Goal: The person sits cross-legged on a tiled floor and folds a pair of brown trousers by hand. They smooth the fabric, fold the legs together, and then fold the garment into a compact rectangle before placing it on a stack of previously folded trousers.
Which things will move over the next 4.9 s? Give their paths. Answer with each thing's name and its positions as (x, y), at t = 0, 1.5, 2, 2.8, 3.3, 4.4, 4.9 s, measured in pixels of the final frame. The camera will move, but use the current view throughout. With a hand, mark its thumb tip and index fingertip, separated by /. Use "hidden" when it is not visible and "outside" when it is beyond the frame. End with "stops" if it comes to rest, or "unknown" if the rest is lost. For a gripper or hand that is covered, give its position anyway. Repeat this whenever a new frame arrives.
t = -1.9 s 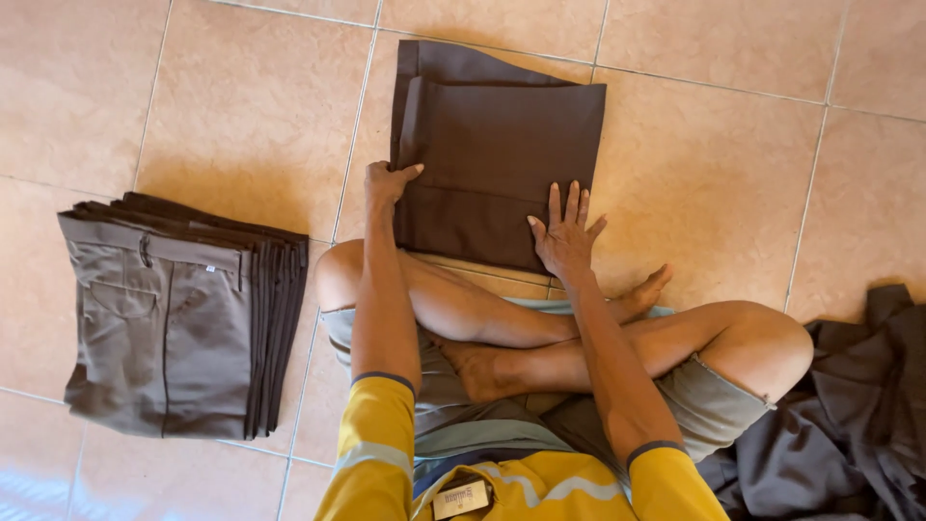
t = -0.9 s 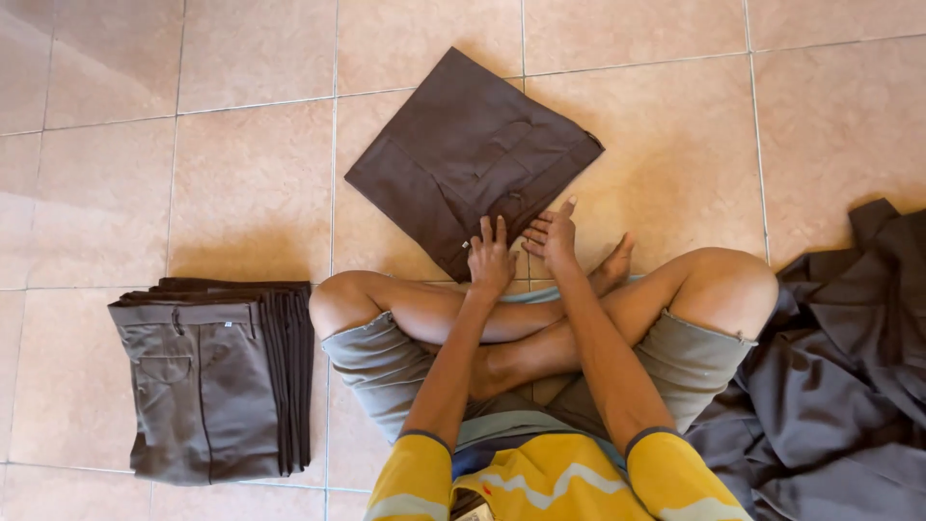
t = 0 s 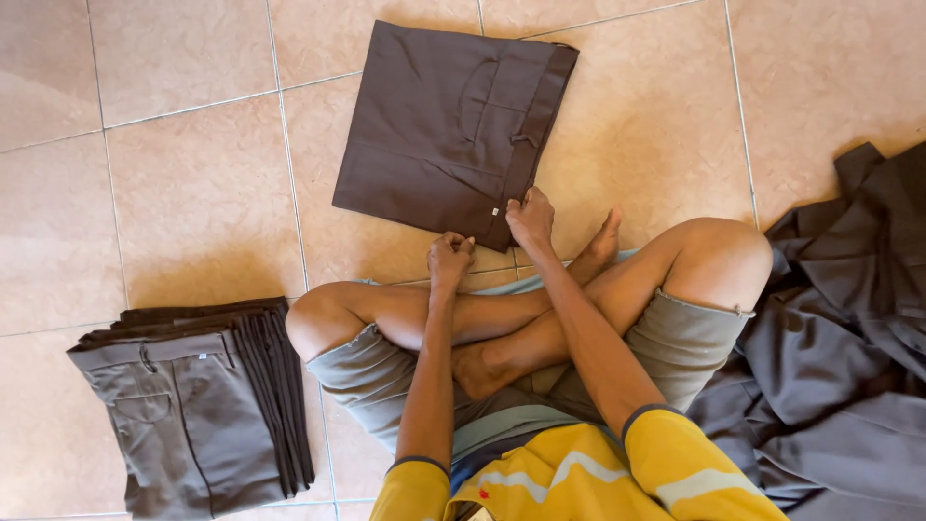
brown trousers: (451, 133) (488, 140) (485, 132) (451, 141) (445, 136) (441, 146) (456, 168)
left hand: (472, 240)/(469, 243) (453, 231)/(450, 239) (382, 210)/(385, 209) (382, 204)/(360, 206) (430, 212)/(406, 182) (446, 204)/(397, 179) (446, 219)/(396, 195)
right hand: (515, 199)/(524, 205) (531, 200)/(538, 170) (535, 256)/(532, 252) (475, 267)/(471, 261) (544, 175)/(570, 150) (519, 172)/(548, 152) (527, 190)/(562, 181)

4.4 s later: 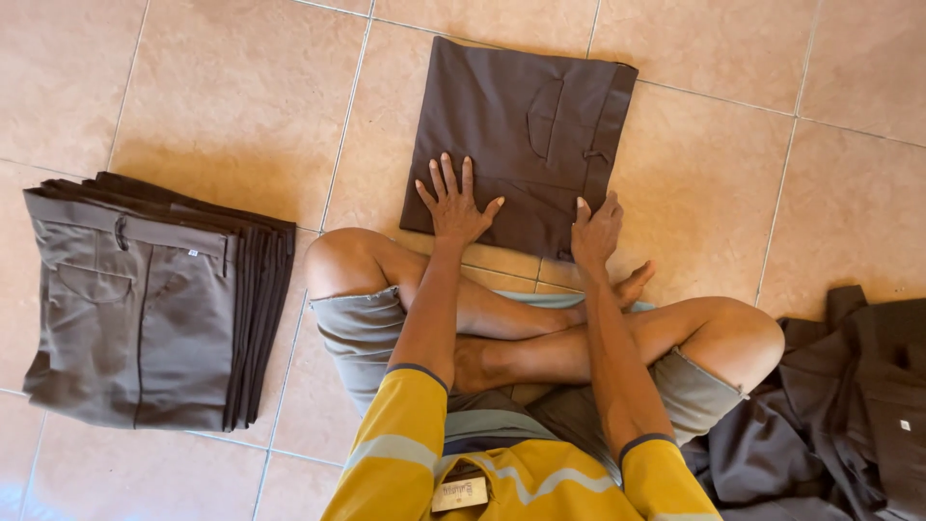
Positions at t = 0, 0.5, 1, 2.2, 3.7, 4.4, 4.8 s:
brown trousers: (518, 145) (525, 171) (527, 167) (525, 168) outside (91, 331) (100, 327)
left hand: (502, 200)/(466, 158) (501, 214)/(461, 173) (507, 197)/(464, 155) (453, 182)/(412, 171) outside (125, 419)/(86, 435) (131, 416)/(92, 434)
right hand: (580, 198)/(612, 191) (582, 217)/(614, 222) (546, 210)/(582, 179) (571, 206)/(612, 214) outside/(18, 209) (184, 252)/(148, 226) (187, 252)/(159, 225)

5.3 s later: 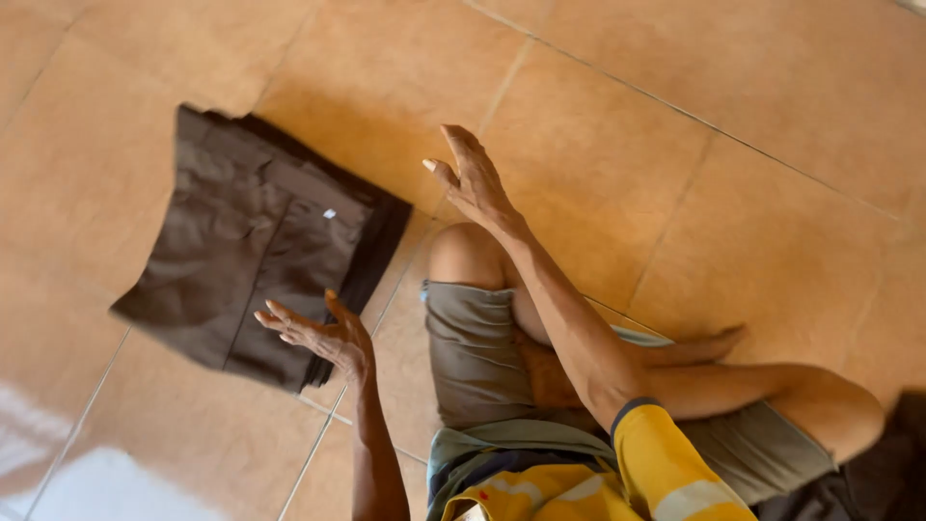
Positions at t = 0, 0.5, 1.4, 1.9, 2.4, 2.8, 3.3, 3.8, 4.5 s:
brown trousers: hidden outside outside outside outside outside outside (728, 206) (640, 200)
left hand: (331, 293)/(270, 301) (597, 256)/(580, 210) outside outside/(908, 520) (862, 462)/(866, 446) outside (818, 268)/(822, 241) (544, 200)/(519, 189) (579, 135)/(574, 116)
right hand: (431, 162)/(441, 122) (810, 307)/(864, 296) outside outside (852, 514)/(874, 511) (911, 514)/outside (912, 345)/outside (696, 261)/(715, 242) (610, 253)/(613, 242)

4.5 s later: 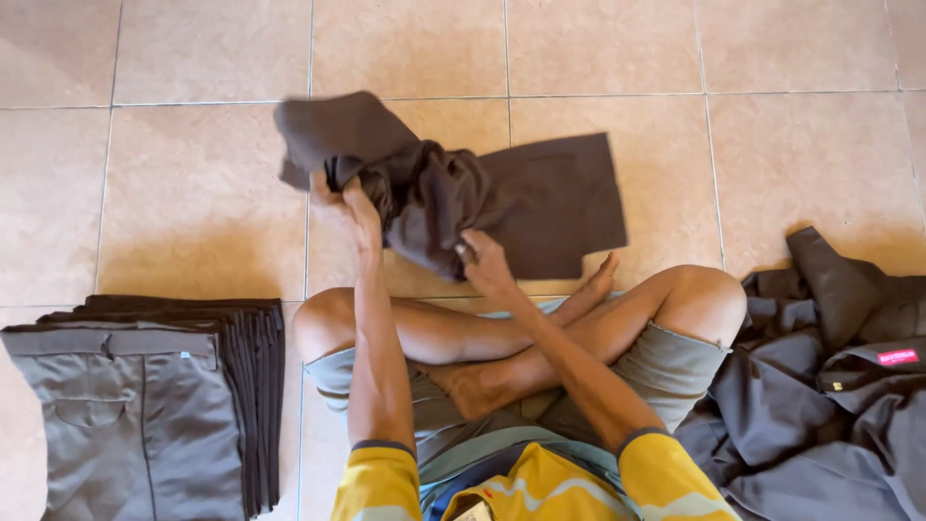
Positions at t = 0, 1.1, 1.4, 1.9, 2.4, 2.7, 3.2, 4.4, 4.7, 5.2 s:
brown trousers: (451, 195) (487, 203) (482, 163) (450, 223) (448, 230) (452, 232) (449, 238) (445, 238) (445, 239) (438, 246)
left hand: (349, 177)/(334, 164) (457, 260)/(433, 222) (365, 194)/(346, 174) (339, 249)/(319, 217) (464, 253)/(440, 230) (463, 262)/(448, 251) (465, 266)/(450, 250) (533, 269)/(523, 221) (523, 255)/(521, 226) (373, 223)/(381, 230)
right hand: (463, 249)/(460, 238) (583, 214)/(627, 202) (605, 179)/(617, 170) (587, 210)/(602, 188) (549, 234)/(568, 210) (545, 211)/(562, 219) (537, 211)/(543, 202) (533, 256)/(521, 251) (529, 253)/(516, 238) (552, 260)/(575, 270)

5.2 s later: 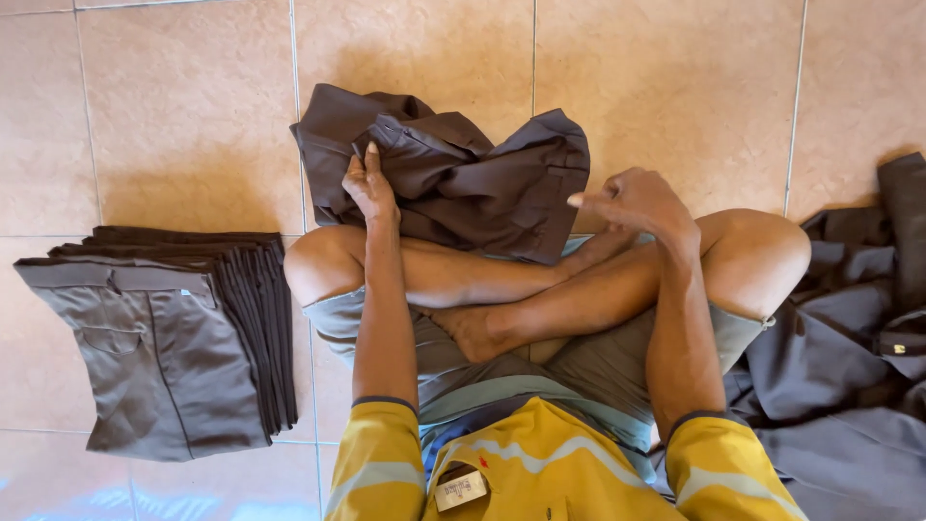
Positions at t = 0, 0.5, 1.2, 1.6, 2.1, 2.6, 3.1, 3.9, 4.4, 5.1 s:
brown trousers: (446, 177) (439, 166) (464, 168) (449, 164) (461, 89) (434, 105) (465, 98) (511, 91) (517, 90) (510, 85)
left hand: (372, 150)/(382, 158) (366, 98)/(370, 97) (557, 122)/(574, 114) (499, 111)/(482, 94) (368, 65)/(356, 78) (369, 70)/(361, 94) (283, 132)/(266, 142) (298, 164)/(287, 168) (293, 166)/(293, 184) (292, 164)/(274, 181)
right hand: (572, 200)/(601, 211) (554, 170)/(562, 184) (584, 169)/(565, 163) (537, 180)/(550, 151) (589, 142)/(580, 112) (423, 218)/(408, 201) (653, 122)/(668, 105) (602, 142)/(599, 132) (649, 95)/(668, 65) (624, 147)/(643, 139)

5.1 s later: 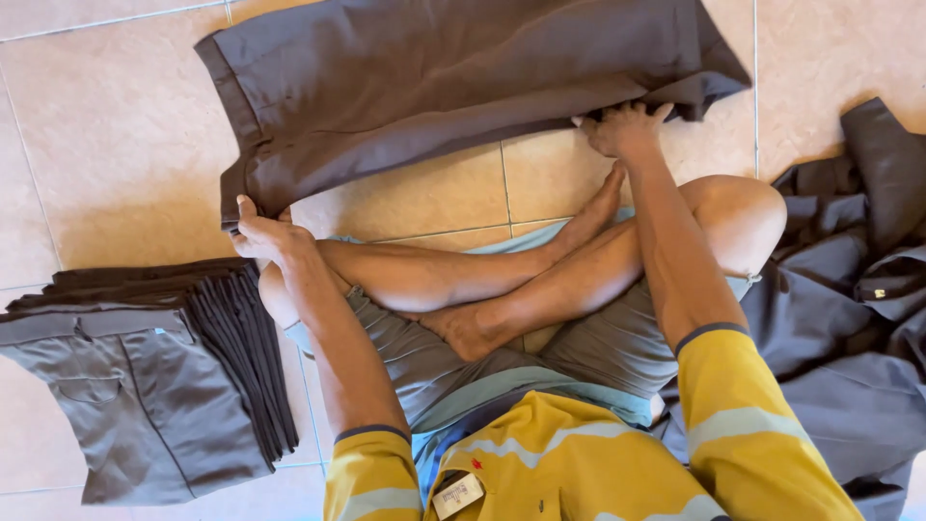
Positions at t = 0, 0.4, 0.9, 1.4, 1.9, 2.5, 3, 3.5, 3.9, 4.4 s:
brown trousers: (463, 80) (463, 82) (463, 93) (461, 86) (460, 91) (447, 111) (446, 95) (462, 85) (419, 86) (401, 85)
left hand: (249, 187)/(233, 207) (245, 188)/(233, 210) (245, 192)/(234, 210) (239, 194)/(234, 209) (235, 192)/(235, 209) (240, 199)/(239, 207) (306, 158)/(249, 178) (465, 119)/(479, 89) (278, 72)/(284, 44) (175, 47)/(170, 14)
right hand: (587, 128)/(604, 117) (565, 127)/(585, 111) (558, 135)/(557, 129) (541, 141)/(543, 133) (520, 166)/(525, 127) (566, 107)/(561, 110) (551, 101)/(545, 101) (562, 94)/(556, 74) (572, 96)/(585, 57) (628, 75)/(625, 52)

